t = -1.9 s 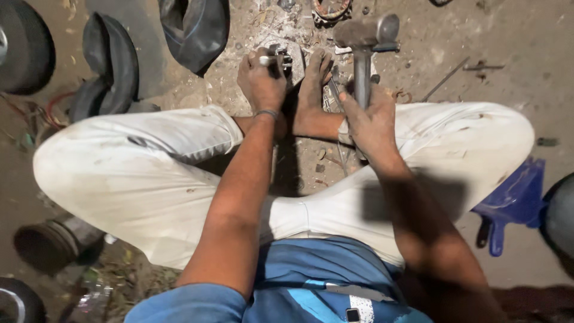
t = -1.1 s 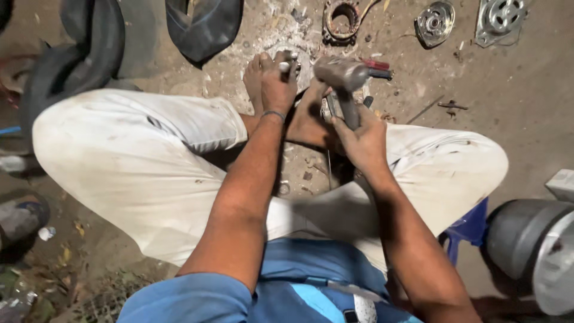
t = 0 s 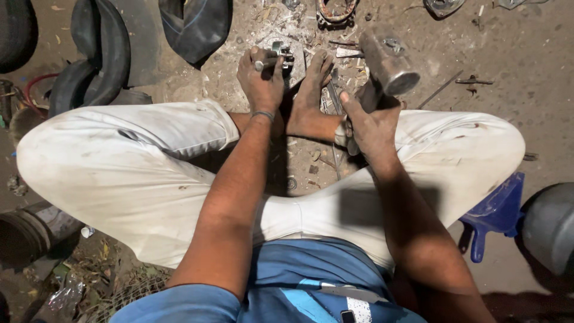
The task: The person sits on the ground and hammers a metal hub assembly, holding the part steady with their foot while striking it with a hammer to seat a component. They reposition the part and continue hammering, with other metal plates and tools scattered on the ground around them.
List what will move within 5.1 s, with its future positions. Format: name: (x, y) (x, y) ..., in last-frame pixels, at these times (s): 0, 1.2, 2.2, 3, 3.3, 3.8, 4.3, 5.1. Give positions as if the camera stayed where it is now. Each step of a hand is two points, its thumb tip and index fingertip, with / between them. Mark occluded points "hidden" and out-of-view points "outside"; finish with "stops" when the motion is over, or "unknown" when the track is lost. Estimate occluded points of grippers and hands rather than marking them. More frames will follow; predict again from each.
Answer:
steel-handled sledge hammer: (378, 81) (336, 86) (365, 76) (364, 77) (363, 78) (356, 80) (518, 40) (372, 67)
steel chisel punch: (267, 63) (284, 50) (251, 46) (261, 40) (256, 38) (262, 34) (289, 27) (242, 43)
left hand: (281, 60)/(264, 50) (294, 67)/(285, 48) (268, 41)/(261, 50) (276, 42)/(265, 63) (273, 39)/(263, 56) (277, 41)/(266, 48) (284, 45)/(281, 29) (256, 31)/(258, 42)
right hand: (345, 99)/(358, 99) (324, 118)/(333, 119) (334, 101)/(340, 112) (335, 103)/(339, 113) (334, 105)/(338, 113) (332, 107)/(339, 112) outside (350, 85)/(354, 94)

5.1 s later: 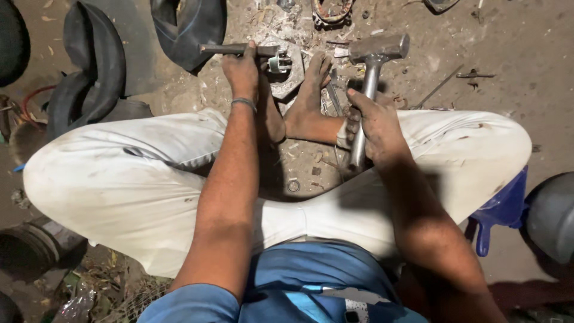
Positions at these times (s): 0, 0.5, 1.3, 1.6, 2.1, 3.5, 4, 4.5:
steel chisel punch: (239, 49) (239, 47) (280, 57) (278, 57) (282, 83) (251, 18) (243, 32) (257, 31)
left hand: (253, 37)/(255, 48) (257, 41)/(253, 47) (268, 76)/(269, 42) (269, 76)/(267, 48) (269, 86)/(270, 51) (259, 15)/(250, 12) (257, 29)/(248, 29) (272, 31)/(261, 27)

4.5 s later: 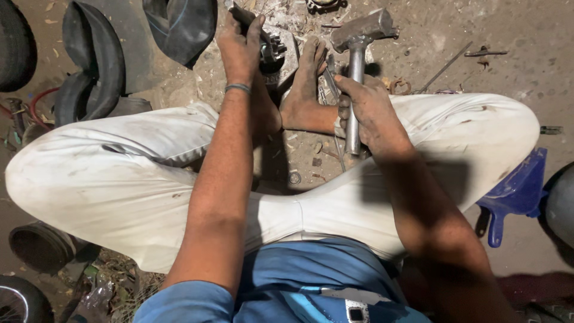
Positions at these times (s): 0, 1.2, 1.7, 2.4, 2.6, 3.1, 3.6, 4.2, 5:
steel-handled sledge hammer: (357, 56) (353, 58) (351, 59) (342, 60) (343, 58) (345, 57) (347, 55) (344, 49) outside
steel chisel punch: (246, 19) (230, 23) (248, 20) (260, 23) (261, 23) (260, 14) (242, 20) (233, 26) (270, 18)
left hand: (261, 17)/(250, 14) (256, 25)/(243, 18) (264, 25)/(243, 9) (271, 28)/(255, 16) (270, 29)/(257, 14) (272, 29)/(256, 2) (262, 25)/(250, 20) (254, 23)/(243, 19) (275, 33)/(266, 8)
right hand: (339, 78)/(347, 87) (334, 80)/(341, 90) (333, 82)/(340, 92) (326, 88)/(329, 96) (328, 88)/(330, 92) outside (329, 83)/(333, 95) (327, 77)/(332, 88) outside

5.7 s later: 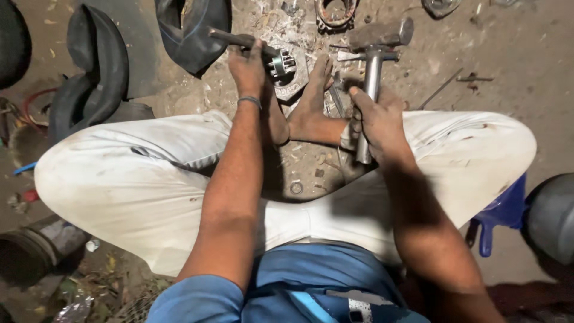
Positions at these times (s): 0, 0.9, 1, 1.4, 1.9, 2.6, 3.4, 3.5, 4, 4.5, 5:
steel-handled sledge hammer: (374, 61) (377, 62) (377, 62) (375, 63) (370, 65) (370, 66) (365, 69) stops
steel chisel punch: (242, 41) (287, 53) (288, 58) (261, 35) (246, 32) (250, 43) (268, 38) (260, 35) (252, 32) (249, 35) (250, 36)
left hand: (261, 35)/(252, 32) (274, 74)/(277, 47) (275, 74)/(276, 49) (256, 11)/(256, 14) (269, 43)/(262, 39) (274, 46)/(270, 47) (282, 49)/(272, 43) (280, 45)/(270, 44) (264, 45)/(258, 31) (274, 39)/(264, 32) (275, 37)/(269, 45)
right hand: (352, 91)/(354, 95) (355, 91)/(359, 102) (355, 91)/(360, 103) (353, 93)/(358, 103) (350, 94)/(355, 104) (349, 94)/(351, 99) (347, 96)/(347, 100) stops

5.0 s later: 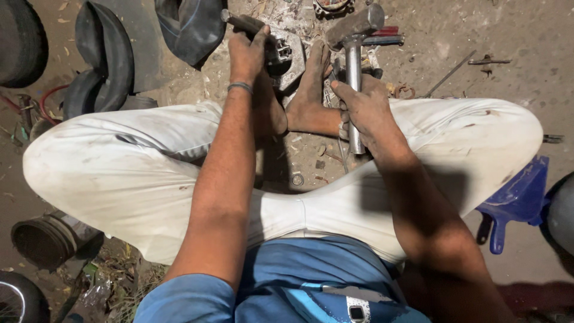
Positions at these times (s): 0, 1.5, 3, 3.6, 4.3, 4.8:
steel-handled sledge hammer: (352, 52) (351, 55) (381, 56) (373, 57) (376, 54) (482, 60)
steel chisel punch: (245, 24) (260, 24) (259, 26) (253, 28) (291, 17) (292, 23)
left hand: (269, 24)/(265, 33) (273, 30)/(262, 23) (275, 25)/(268, 28) (272, 27)/(265, 36) (284, 35)/(285, 15) (287, 40)/(289, 18)
right hand: (336, 84)/(338, 89) (332, 87)/(338, 93) (355, 87)/(359, 89) (349, 83)/(356, 93) (348, 92)/(354, 90) (493, 21)/(489, 22)

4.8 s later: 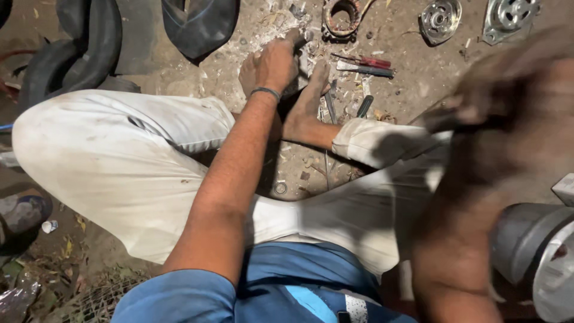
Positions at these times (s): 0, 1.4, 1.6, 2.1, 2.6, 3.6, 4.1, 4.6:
steel-handled sledge hammer: (484, 106) (372, 83) (370, 82) (373, 84) (371, 86) (370, 86) (368, 87) (367, 81)
steel chisel punch: (300, 40) (288, 64) (285, 67) (252, 28) (249, 34) (265, 42) (272, 43) (287, 41)
left hand: (293, 55)/(298, 36) (271, 64)/(279, 45) (272, 64)/(274, 43) (267, 18)/(262, 28) (265, 36)/(256, 42) (274, 48)/(268, 39) (272, 55)/(273, 43) (284, 55)/(286, 32)
right hand: (500, 79)/(492, 79) (347, 107)/(352, 118) (345, 107)/(350, 118) (349, 108)/(352, 119) (347, 109)/(351, 120) (346, 108)/(349, 118) (345, 110)/(348, 118) (345, 112)/(347, 113)

